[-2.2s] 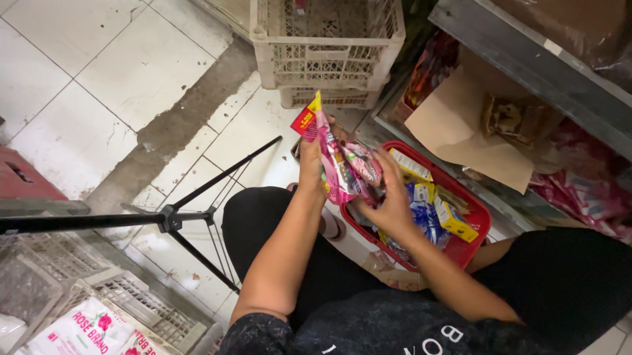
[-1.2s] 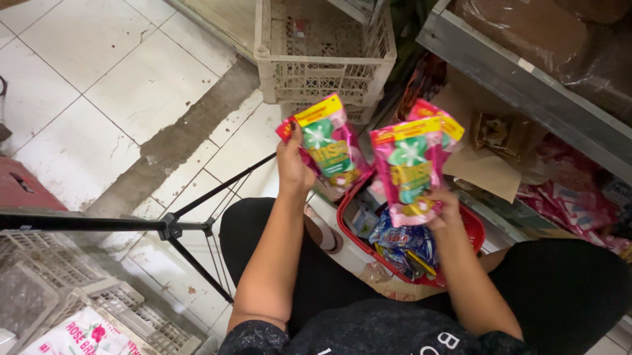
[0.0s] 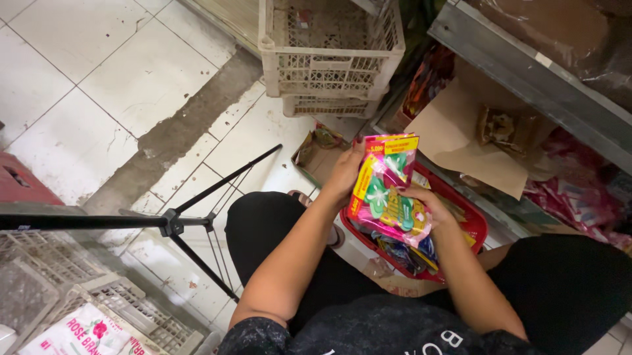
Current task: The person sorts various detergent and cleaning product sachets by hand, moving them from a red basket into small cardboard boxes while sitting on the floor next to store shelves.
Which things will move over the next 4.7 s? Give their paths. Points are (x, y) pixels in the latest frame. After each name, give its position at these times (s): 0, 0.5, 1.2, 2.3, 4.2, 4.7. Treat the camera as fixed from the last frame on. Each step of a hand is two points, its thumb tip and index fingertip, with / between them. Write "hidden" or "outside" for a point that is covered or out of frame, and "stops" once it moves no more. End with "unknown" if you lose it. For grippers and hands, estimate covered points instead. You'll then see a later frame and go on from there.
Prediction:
pink Rinso detergent pouch: (390, 206) (379, 200) (387, 194) outside outside outside
pink Rinso detergent pouch: (393, 163) (373, 151) (316, 128) (328, 132) (336, 136) (344, 131)
pink Rinso detergent pouch: (381, 148) (364, 140) (307, 123) (321, 127) (329, 131) (336, 125)
left hand: (363, 141)/(381, 149) (348, 140)/(358, 143) (293, 125)/(299, 115) (308, 127)/(317, 121) (318, 125)/(331, 129) (320, 125)/(331, 126)
right hand: (403, 192)/(390, 184) (394, 191)/(382, 186) (405, 212)/(390, 196) (414, 25)/outside outside (357, 139)/(371, 98)

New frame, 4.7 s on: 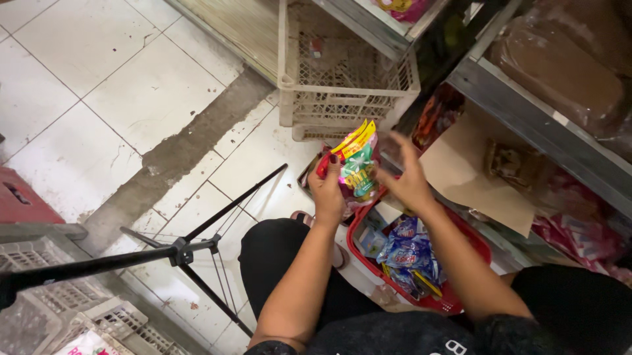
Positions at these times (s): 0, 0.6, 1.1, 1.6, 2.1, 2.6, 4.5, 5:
pink Rinso detergent pouch: (357, 165) (378, 203) (389, 173) (449, 27) (427, 9) outside hidden hidden
pink Rinso detergent pouch: (350, 158) (367, 186) (340, 142) (317, 137) (325, 137) (333, 140) (408, 12) hidden
left hand: (334, 158)/(344, 158) (361, 179)/(367, 173) (336, 167)/(346, 168) (308, 161)/(318, 149) (318, 161)/(326, 147) (324, 159)/(334, 145) (338, 159)/(346, 144) (322, 153)/(324, 140)
right hand: (370, 173)/(386, 133) (378, 221)/(375, 191) (394, 198)/(391, 174) (437, 38)/(472, 15) (411, 30)/(461, 6) (413, 2)/outside outside unknown

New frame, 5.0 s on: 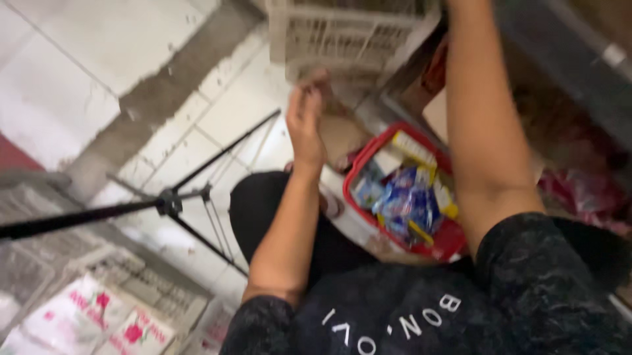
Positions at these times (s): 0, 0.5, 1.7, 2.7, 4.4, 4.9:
pink Rinso detergent pouch: hidden hidden hidden (355, 123) (348, 103) (349, 104)
left hand: (316, 96)/(318, 79) (289, 84)/(297, 65) (359, 137)/(333, 97) (357, 137)/(365, 120) (341, 108)/(341, 84) (344, 108)/(346, 89)

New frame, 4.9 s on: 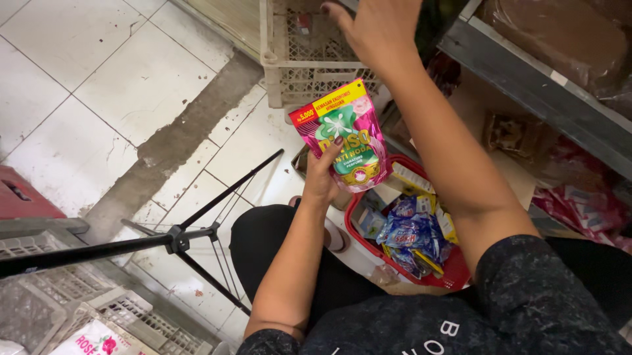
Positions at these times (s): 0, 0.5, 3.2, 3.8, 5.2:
left hand: (339, 141)/(340, 126) (336, 143)/(335, 126) (292, 123)/(287, 110) (281, 137)/(265, 122) (357, 164)/(362, 143)

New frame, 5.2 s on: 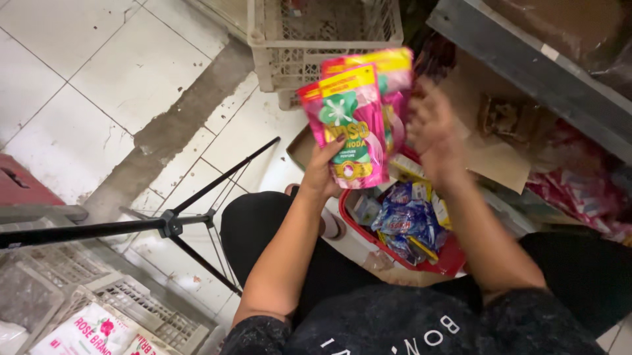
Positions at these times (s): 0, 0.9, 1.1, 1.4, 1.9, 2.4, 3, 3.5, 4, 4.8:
pink Rinso detergent pouch: (387, 94) outside outside outside outside outside outside hidden hidden hidden
pink Rinso detergent pouch: (348, 128) (329, 112) (333, 108) (350, 108) (364, 72) (363, 35) outside outside outside outside
left hand: (344, 144)/(350, 124) (317, 119)/(323, 104) (323, 117)/(328, 102) (336, 114)/(342, 100) (350, 80)/(357, 63) (334, 44)/(339, 38) outside outside outside (379, 17)/outside

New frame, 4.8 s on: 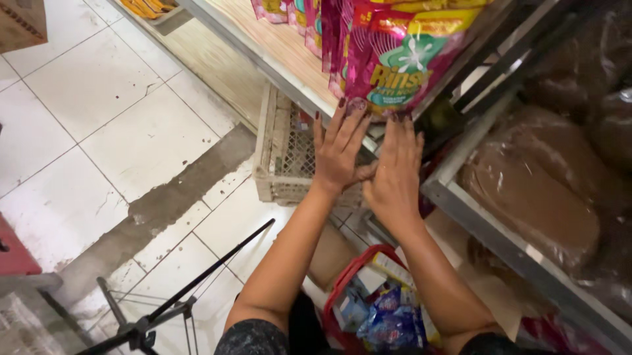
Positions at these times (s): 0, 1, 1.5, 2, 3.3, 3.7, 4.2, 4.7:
pink Rinso detergent pouch: (407, 61) (399, 90) (379, 95) (372, 89) (370, 138) hidden hidden hidden
small green cardboard box: (331, 254) (331, 254) (331, 254) (331, 254) (331, 254) (312, 230) (321, 221) (304, 265)
left hand: (382, 158)/(367, 115) (373, 167)/(357, 134) (352, 126)/(348, 114) (355, 87)/(352, 78) (305, 181)/(289, 158) (285, 208)/(275, 197) (308, 225)/(294, 208) (311, 224)/(294, 203)
right hand: (371, 170)/(390, 118) (353, 229)/(389, 182) (378, 155)/(416, 126) (376, 117)/(385, 78) (376, 214)/(387, 190) (307, 263)/(307, 243) (315, 256)/(316, 256) (327, 277)/(330, 271)

